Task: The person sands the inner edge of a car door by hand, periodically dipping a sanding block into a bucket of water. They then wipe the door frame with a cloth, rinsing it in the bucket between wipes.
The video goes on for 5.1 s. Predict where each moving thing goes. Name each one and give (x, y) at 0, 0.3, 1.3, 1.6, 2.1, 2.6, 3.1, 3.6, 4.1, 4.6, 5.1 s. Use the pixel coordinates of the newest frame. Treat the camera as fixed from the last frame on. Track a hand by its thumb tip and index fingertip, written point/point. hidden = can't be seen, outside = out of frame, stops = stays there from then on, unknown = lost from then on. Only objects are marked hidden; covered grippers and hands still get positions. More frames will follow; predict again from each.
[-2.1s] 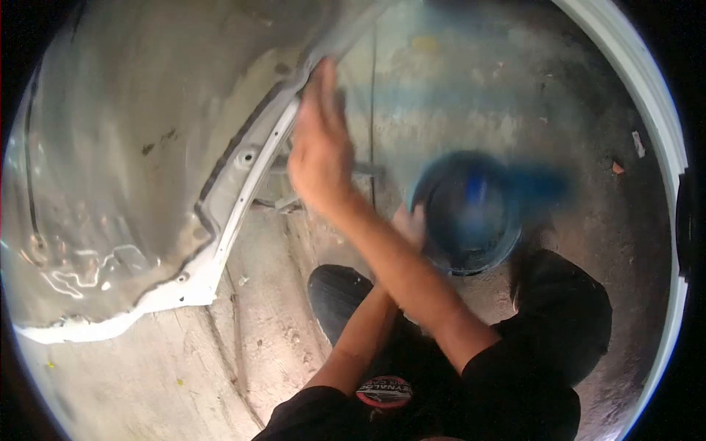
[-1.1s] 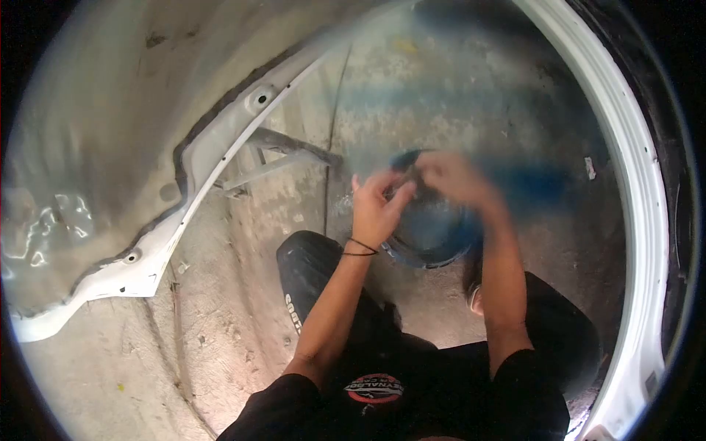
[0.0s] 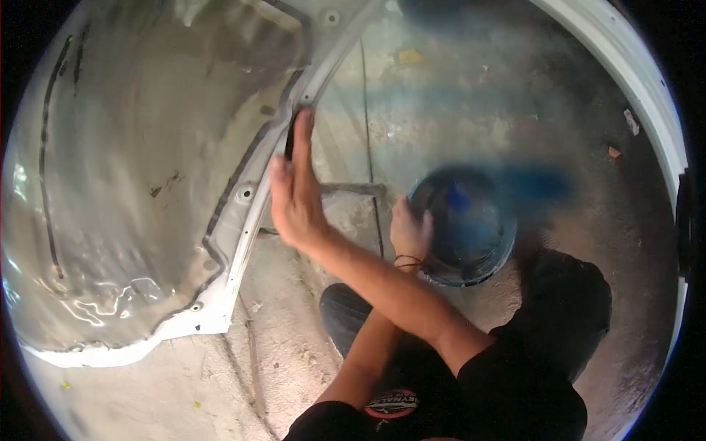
dark sandpaper pad: (292, 135) (303, 121) (336, 81) hidden hidden hidden (338, 99) (328, 109) (342, 82) (360, 52) (349, 49)
left hand: (427, 212)/(405, 194) (430, 212)/(407, 195) (428, 209)/(406, 195) (423, 218)/(398, 202) (421, 210)/(403, 199) (422, 213)/(405, 197) (421, 213)/(407, 201) (422, 212)/(404, 200) (421, 216)/(405, 201) (423, 221)/(409, 211) (423, 216)/(409, 202)
right hand: (279, 157)/(306, 113) (330, 40)/(355, 27) (314, 92)/(352, 58) (323, 73)/(337, 40) (351, 33)/(361, 13) (363, 22)/(360, 12) (341, 90)/(343, 82) (319, 97)/(327, 98) (334, 77)/(339, 78) (356, 40)/(366, 44) (345, 49)/(347, 47)

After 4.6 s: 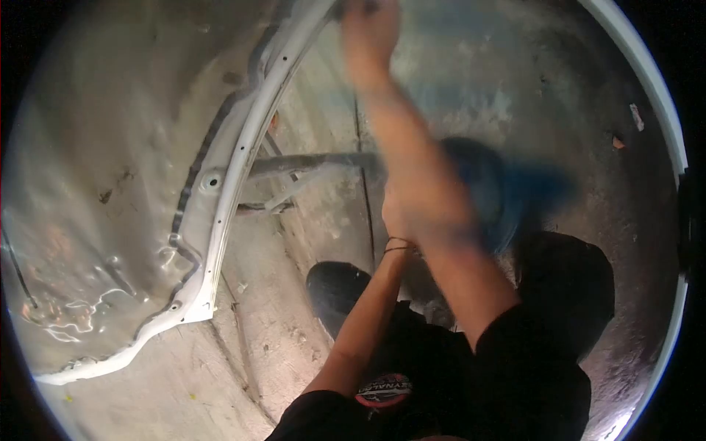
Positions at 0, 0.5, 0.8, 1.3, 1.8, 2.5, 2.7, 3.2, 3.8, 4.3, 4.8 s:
dark sandpaper pad: (353, 8) (341, 3) outside outside outside (341, 26) (405, 119) hidden hidden (259, 153) hidden
blue plastic bucket: (464, 202) (459, 203) (462, 205) (451, 208) (452, 205) (460, 202) (455, 204) (457, 203) (453, 206) (453, 215) (451, 221)
left hand: (417, 196)/(402, 185) (419, 192)/(403, 176) (422, 186)/(406, 169) (410, 190)/(395, 178) (413, 191)/(400, 172) (412, 191)/(403, 176) (408, 190)/(400, 175) (401, 189)/(394, 176) (401, 189)/(395, 180) (399, 213)/(396, 203) (399, 216)/(397, 208)
right hand: outside (335, 3)/(337, 1) outside outside outside (369, 19)/(376, 3) (419, 120)/(403, 100) (456, 186)/(454, 179) (270, 163)/(255, 159) (297, 159)/(259, 176) (254, 251)/(234, 270)

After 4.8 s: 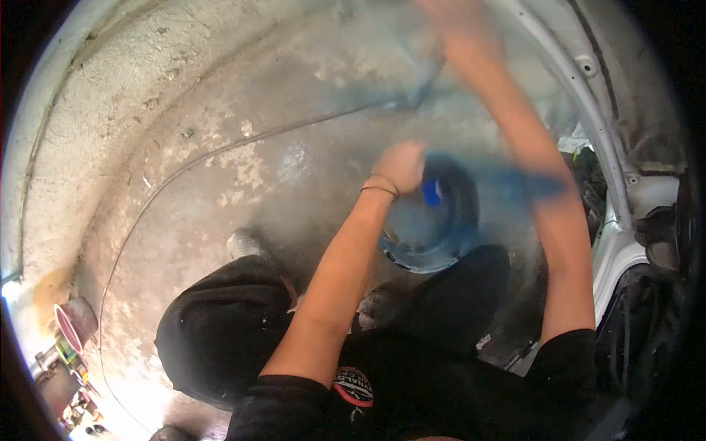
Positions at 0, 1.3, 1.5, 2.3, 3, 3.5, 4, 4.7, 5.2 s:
dark sandpaper pad: hidden (535, 140) (467, 183) (427, 54) outside outside (531, 28) outside outside
left hand: (419, 160)/(422, 155) (433, 164)/(429, 140) (470, 185)/(464, 141) (415, 44)/(421, 40) outside (546, 35)/outside (563, 58)/(501, 2) outside outside
right hand: (446, 19)/outside (528, 155)/(536, 128) (493, 161)/(471, 147) (463, 153)/(463, 154) (456, 154)/(463, 154) (457, 152)/(462, 154) (457, 151)/(466, 152) (456, 159)/(466, 148) (452, 154)/(464, 147)

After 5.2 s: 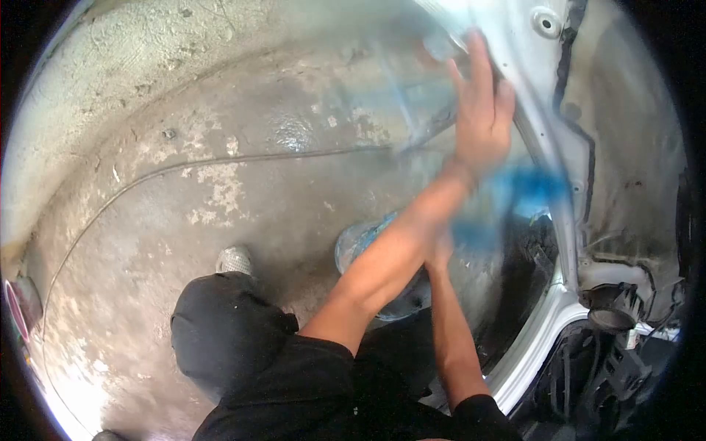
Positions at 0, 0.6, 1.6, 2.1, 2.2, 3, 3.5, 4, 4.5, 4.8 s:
dark sandpaper pad: (485, 64) hidden hidden outside outside (489, 4) (495, 22) (463, 20) (438, 3) outside
left hand: (507, 76)/(472, 28) outside outside (520, 8)/outside outside (543, 19)/outside (522, 67)/(503, 11) (476, 55)/(465, 19) outside outside

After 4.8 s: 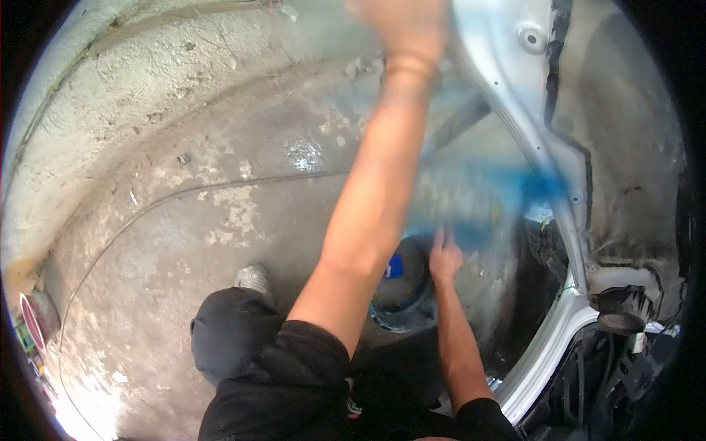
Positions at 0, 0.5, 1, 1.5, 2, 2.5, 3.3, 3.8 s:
dark sandpaper pad: (422, 21) (417, 11) (381, 10) (349, 12) (428, 24) outside outside outside
left hand: outside outside outside/(401, 5) outside/(358, 3) (454, 42)/(418, 7) outside outside (471, 26)/outside

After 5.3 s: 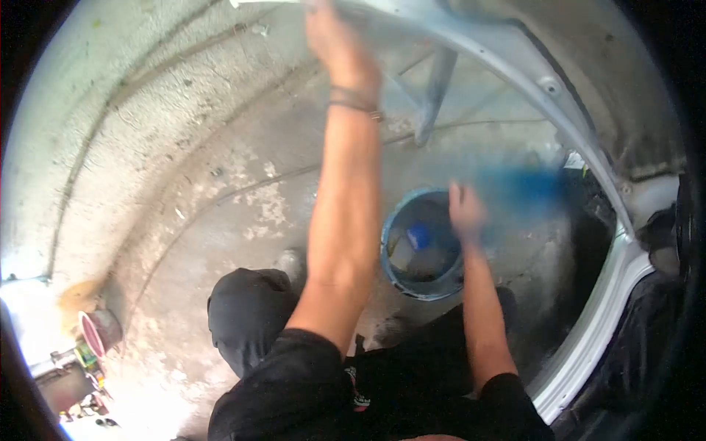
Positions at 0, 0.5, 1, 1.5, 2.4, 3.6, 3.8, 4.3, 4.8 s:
dark sandpaper pad: hidden hidden hidden (503, 223) (579, 132) (580, 164) (580, 196) (567, 177) (566, 146)
blue plastic bucket: (428, 244) (430, 244) (430, 244) (426, 239) (392, 217) (387, 216) (387, 216) (384, 214) (399, 220)
left hand: (347, 21)/(330, 10) (455, 219)/(451, 207) (424, 230)/(425, 231) (415, 195)/(430, 180) (378, 173)/(376, 148) (371, 178)/(371, 155) (372, 174)/(374, 151) (370, 172)/(370, 151) (384, 184)/(380, 160)
right hand: (454, 186)/(461, 188) (458, 210)/(455, 200) (424, 242)/(425, 240) (501, 229)/(518, 228) (588, 137)/(579, 148) (585, 182)/(591, 177) (592, 217)/(592, 194) (579, 198)/(574, 181) (585, 166)/(568, 136)

